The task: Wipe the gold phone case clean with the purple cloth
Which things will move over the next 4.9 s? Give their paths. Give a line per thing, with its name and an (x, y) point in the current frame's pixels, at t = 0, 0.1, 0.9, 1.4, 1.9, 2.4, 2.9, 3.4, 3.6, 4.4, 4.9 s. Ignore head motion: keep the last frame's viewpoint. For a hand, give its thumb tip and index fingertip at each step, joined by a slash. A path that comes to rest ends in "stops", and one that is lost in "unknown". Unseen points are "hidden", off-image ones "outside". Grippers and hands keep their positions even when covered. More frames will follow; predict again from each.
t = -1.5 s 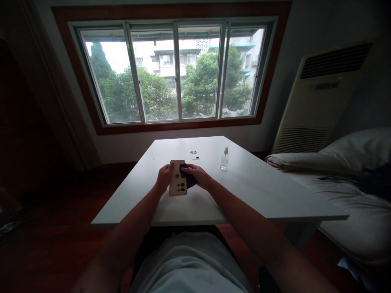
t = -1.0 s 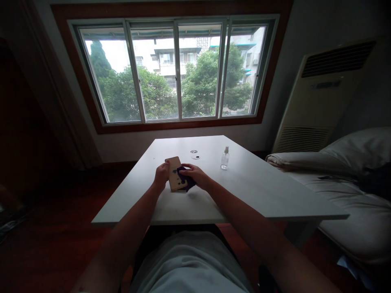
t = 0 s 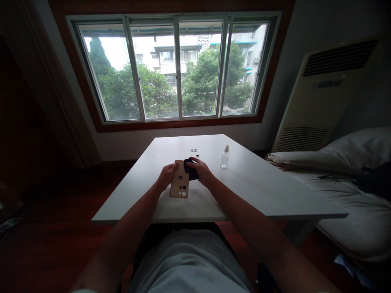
gold phone case: (180, 179) (180, 179) (176, 173) (180, 178) (179, 179) (179, 179) (174, 172) (176, 169) (177, 168) stops
purple cloth: (191, 169) (191, 169) (186, 178) (189, 171) (191, 170) (191, 171) (186, 179) (188, 174) (190, 171) (190, 174) (189, 171)
left hand: (180, 163)/(181, 170) (179, 163)/(180, 169) (169, 158)/(172, 166) (178, 162)/(179, 169) (179, 163)/(180, 170) (177, 163)/(179, 169) (166, 159)/(169, 165) (167, 159)/(169, 166) (170, 160)/(171, 165) (177, 162)/(177, 169) (178, 163)/(179, 170)
right hand: (188, 163)/(190, 158) (188, 163)/(189, 159) (181, 174)/(180, 167) (185, 167)/(187, 160) (187, 164)/(188, 160) (186, 164)/(184, 162) (180, 175)/(179, 168) (183, 168)/(183, 163) (185, 166)/(185, 162) (185, 165)/(188, 161) (186, 165)/(185, 164)

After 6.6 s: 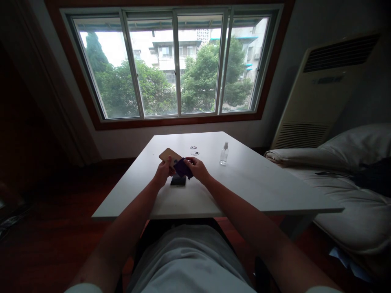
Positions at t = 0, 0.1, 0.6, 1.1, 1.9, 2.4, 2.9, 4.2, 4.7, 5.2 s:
gold phone case: (174, 160) (174, 160) (176, 165) (178, 162) (178, 164) (179, 170) (180, 167) (178, 165) stops
purple cloth: (183, 168) (183, 168) (184, 170) (186, 167) (186, 165) (187, 168) (186, 163) stops
left hand: (171, 156)/(174, 162) (171, 156)/(174, 162) (169, 156)/(168, 160) (171, 157)/(170, 161) (174, 161)/(169, 155) (178, 162)/(176, 166) (175, 161)/(173, 164) (171, 159)/(171, 164) stops
right hand: (185, 161)/(185, 158) (184, 162)/(183, 159) (183, 163)/(183, 163) (189, 158)/(192, 155) (189, 157)/(187, 162) (189, 156)/(188, 159) (189, 159)/(190, 155) (189, 160)/(191, 151) (188, 159)/(187, 162) (186, 161)/(187, 165)

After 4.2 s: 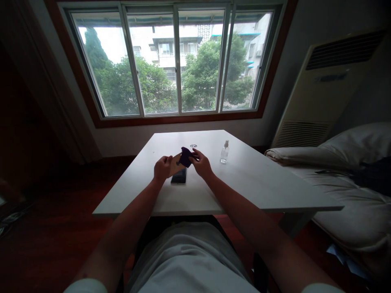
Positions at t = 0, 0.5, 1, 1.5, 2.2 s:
right hand: (190, 158)/(192, 149) (189, 157)/(188, 160) stops

